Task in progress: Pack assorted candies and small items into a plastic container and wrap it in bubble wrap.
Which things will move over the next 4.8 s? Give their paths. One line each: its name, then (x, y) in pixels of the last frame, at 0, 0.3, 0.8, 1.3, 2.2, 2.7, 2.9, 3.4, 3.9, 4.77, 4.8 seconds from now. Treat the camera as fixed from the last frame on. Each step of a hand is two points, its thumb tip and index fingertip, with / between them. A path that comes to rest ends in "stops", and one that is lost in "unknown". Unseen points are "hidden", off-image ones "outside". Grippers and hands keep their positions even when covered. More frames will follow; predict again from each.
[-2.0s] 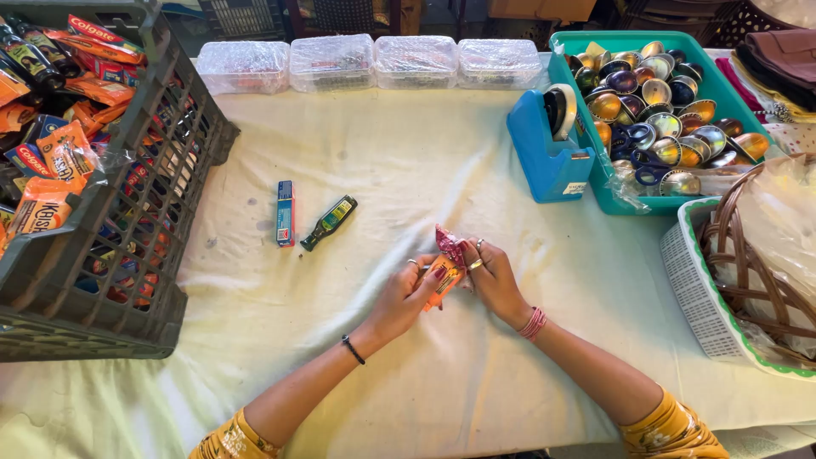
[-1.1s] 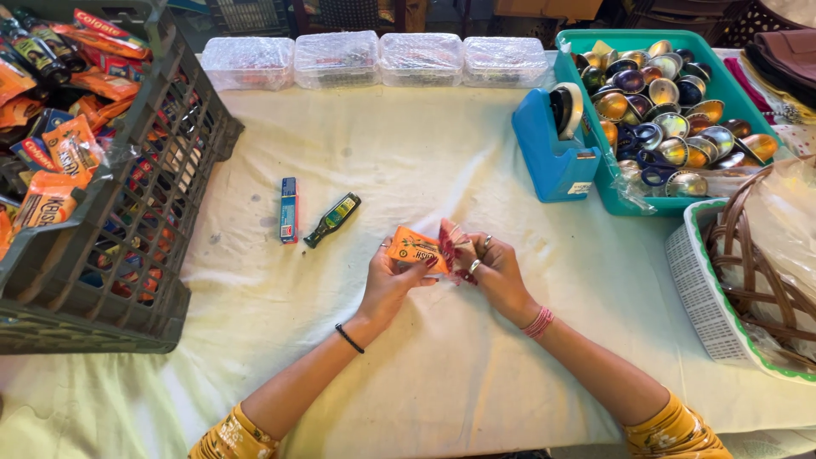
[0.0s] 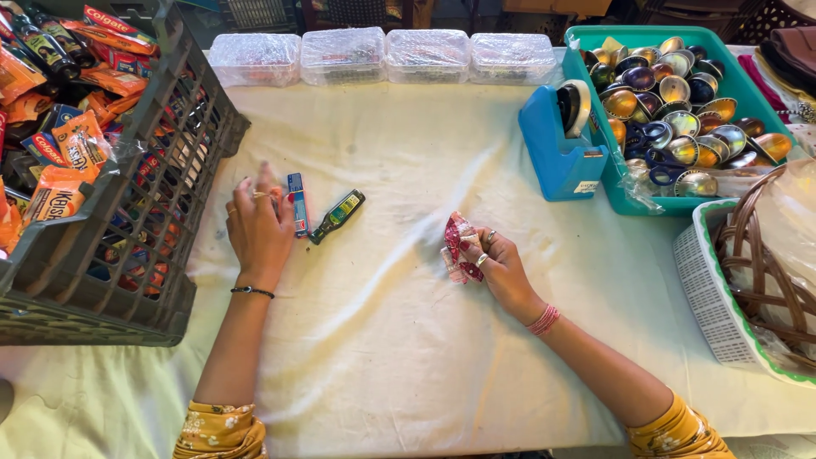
orange sachet: (274, 196) (271, 215) stops
small dark green bottle: (338, 215) (338, 215) (431, 270) (429, 260) (437, 258) (431, 259) (445, 246) (446, 248) (447, 249) (442, 259) (444, 251)
red and pink patterned cloth: (462, 249) (462, 248) (444, 262) (445, 247) (454, 239) (449, 246) (438, 254) (460, 238) (459, 234) (454, 237) (444, 239)
left hand: (288, 204)/(256, 171) (353, 223)/(336, 200) (441, 284)/(442, 261) (423, 268)/(437, 245) (424, 268)/(427, 240) (419, 269)/(436, 241) (421, 266)/(434, 242) (432, 263)/(439, 242) (429, 265)/(435, 244) (436, 271)/(432, 240) (436, 270)/(434, 241)
right hand: (467, 245)/(460, 243) (468, 245)/(461, 242) (470, 266)/(447, 234) (459, 273)/(434, 234) (468, 255)/(453, 233) (468, 272)/(445, 244) (454, 273)/(440, 259) (466, 258)/(454, 232) (474, 270)/(451, 233) (467, 277)/(446, 250) (466, 286)/(438, 255)

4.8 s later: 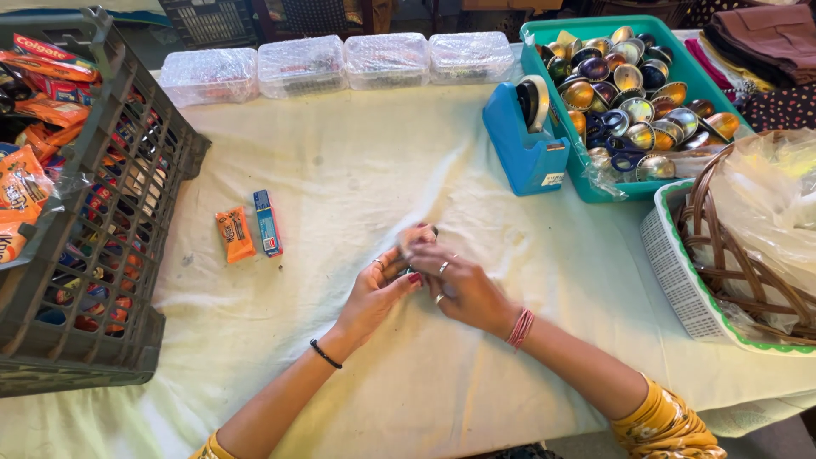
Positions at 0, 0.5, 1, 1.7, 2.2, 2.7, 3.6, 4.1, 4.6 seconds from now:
red and pink patterned cloth: (417, 244) (407, 252) (421, 237) (409, 243) (410, 246) (431, 236) (430, 237) (411, 247) (401, 253)
left hand: (412, 275)/(409, 245) (411, 279)/(417, 255) (408, 274)/(413, 251) (406, 276)/(415, 249) (395, 264)/(410, 259) (413, 283)/(412, 258) (413, 282)/(397, 274) stops
right hand: (443, 288)/(412, 260) (428, 285)/(409, 270) (453, 270)/(425, 257) (437, 284)/(409, 263) (443, 283)/(411, 263) (455, 268)/(433, 238) (449, 267)/(431, 237) (433, 287)/(411, 265) (435, 295)/(406, 269)

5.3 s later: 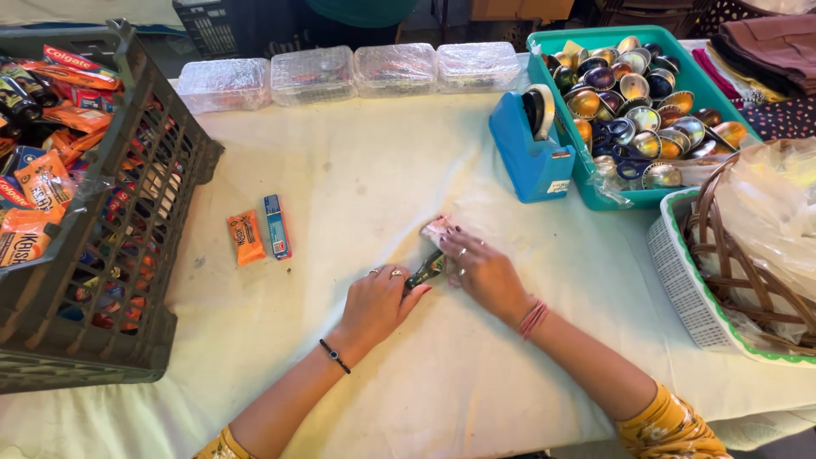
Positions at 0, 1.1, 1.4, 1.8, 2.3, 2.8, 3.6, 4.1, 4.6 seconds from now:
small dark green bottle: (430, 268) (430, 258) (429, 256) (432, 259) (432, 262) (405, 267) (433, 268) (418, 278) (425, 283)
red and pink patterned cloth: (439, 233) (405, 258) (405, 257) (404, 255) (402, 249) (438, 279) (429, 252) (406, 253) (439, 272)
left hand: (425, 290)/(405, 282) (418, 288)/(402, 279) (416, 287)/(399, 279) (414, 288)/(402, 267) (410, 282)/(399, 263) (391, 269)/(384, 254) (423, 286)/(415, 288) (413, 275)/(413, 301) (431, 292)/(416, 301)
right hand: (458, 273)/(444, 243) (435, 289)/(415, 270) (438, 297)/(408, 284) (434, 293)/(408, 280) (432, 288)/(410, 265) (436, 270)/(420, 260) (464, 249)/(438, 242) (432, 287)/(412, 264) (445, 258)/(433, 265)

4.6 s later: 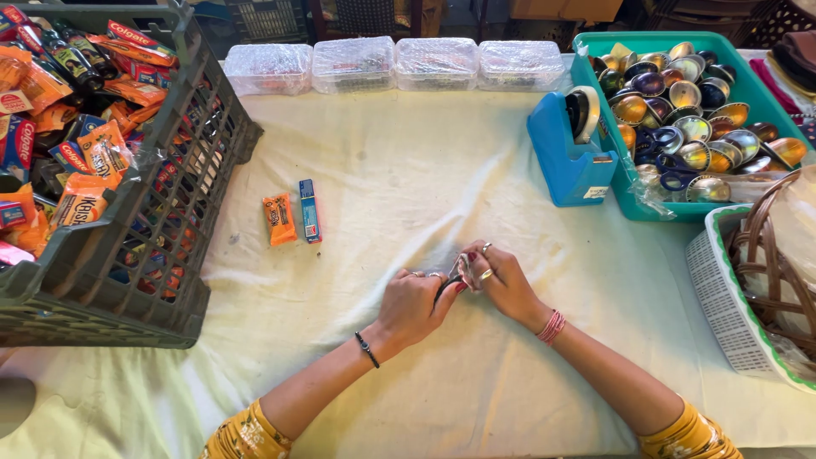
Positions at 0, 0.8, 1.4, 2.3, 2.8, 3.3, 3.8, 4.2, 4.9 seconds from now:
orange sachet: (279, 218) (279, 218) (279, 218) (279, 218) (279, 218) (279, 218) (279, 218) (286, 214) (299, 208)
small dark green bottle: (453, 278) (451, 260) (439, 270) (431, 264) (426, 247) (353, 203) (346, 215) (338, 216) (334, 216)
red and pink patterned cloth: (467, 269) (462, 249) (457, 251) (444, 241) (443, 250) (453, 246) (457, 247) (457, 248) hidden
left hand: (458, 287)/(442, 295) (450, 284)/(446, 285) (433, 280)/(445, 260) (431, 267)/(441, 248) (415, 261)/(430, 239) (356, 226)/(350, 197) (351, 226)/(332, 215) (342, 226)/(308, 199) (340, 226)/(331, 198)
right hand: (475, 255)/(461, 261) (473, 254)/(475, 243) (464, 278)/(451, 263) (468, 283)/(440, 262) (465, 285)/(435, 268) (478, 283)/(450, 264) (473, 282)/(453, 265) (472, 283)/(452, 267) (522, 248)/(519, 240)

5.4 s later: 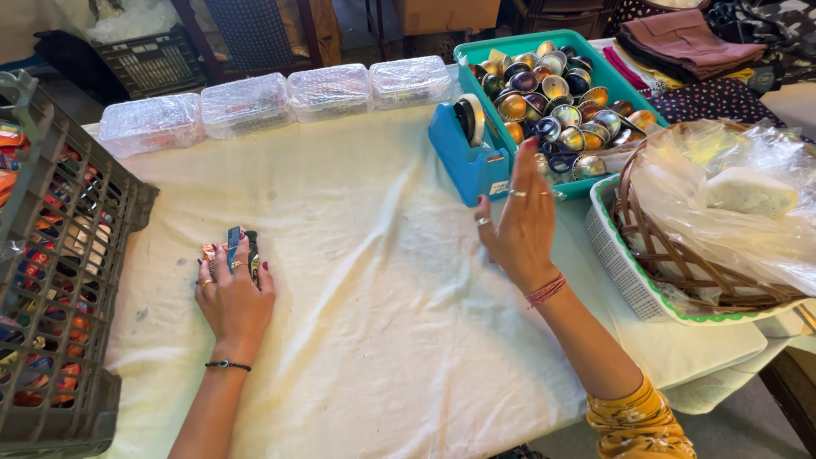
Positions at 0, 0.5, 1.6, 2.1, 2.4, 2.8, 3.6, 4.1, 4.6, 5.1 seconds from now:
orange sachet: (209, 256) (269, 252) (271, 258) stops
small blue toothpaste box: (235, 249) (293, 252) stops
small dark green bottle: (252, 256) (311, 260) (317, 266) stops
small clear plastic bag: hidden hidden hidden hidden (676, 160) (521, 142) (342, 243) (342, 303) (325, 285) (329, 314)
white stone-like block: (750, 193) hidden (747, 191) (787, 173) (786, 171) (752, 189) hidden hidden hidden hidden
left hand: (262, 266)/(244, 239) (314, 278)/(296, 242) (547, 266)/(545, 226) (679, 200)/(693, 194) (679, 192)/(670, 190) (500, 173)/(497, 170) (308, 284)/(307, 289) (297, 265)/(315, 274) (251, 257)/(267, 267) (285, 265)/(294, 278)
right hand: (484, 198)/(528, 145) (396, 284)/(384, 258) (759, 199)/(775, 174) (771, 184)/(804, 155) (783, 174)/(811, 156) (743, 205)/(760, 171) (381, 227)/(378, 227) (362, 252)/(356, 267) (359, 254)/(349, 264) (345, 276)/(339, 287)

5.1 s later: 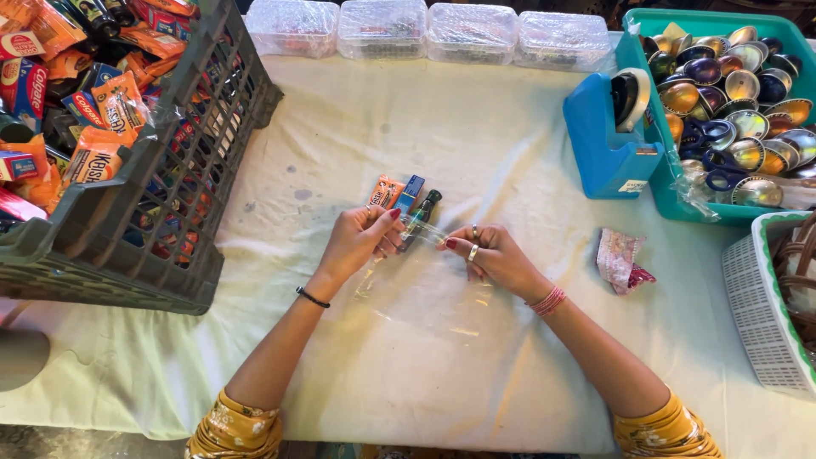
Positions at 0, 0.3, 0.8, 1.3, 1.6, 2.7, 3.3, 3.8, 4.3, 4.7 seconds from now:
small dark green bottle: (418, 221) (418, 221) (418, 221) (500, 192) (524, 194) (492, 203) (476, 229) (425, 278) (450, 259) (439, 255)
small clear plastic bag: (425, 274) (422, 278) (430, 316) (428, 277) (448, 269) (450, 283) (453, 297) (447, 288) (461, 276) (458, 275)
left hand: (394, 214)/(398, 230) (391, 213)/(383, 205) (442, 274)/(439, 253) (421, 224)/(419, 218) (441, 229)/(448, 222) (451, 243)/(443, 205) (456, 253)/(462, 225) (450, 239)/(453, 214) (457, 265)/(461, 248) (448, 266)/(458, 236)
right hand: (452, 242)/(441, 250) (448, 249)/(443, 253) (465, 220)/(436, 202) (509, 203)/(506, 191) (548, 191)/(541, 187) (520, 205)/(522, 184) (497, 224)/(510, 208) (470, 258)/(466, 243) (491, 233)/(484, 227) (487, 233)/(479, 227)

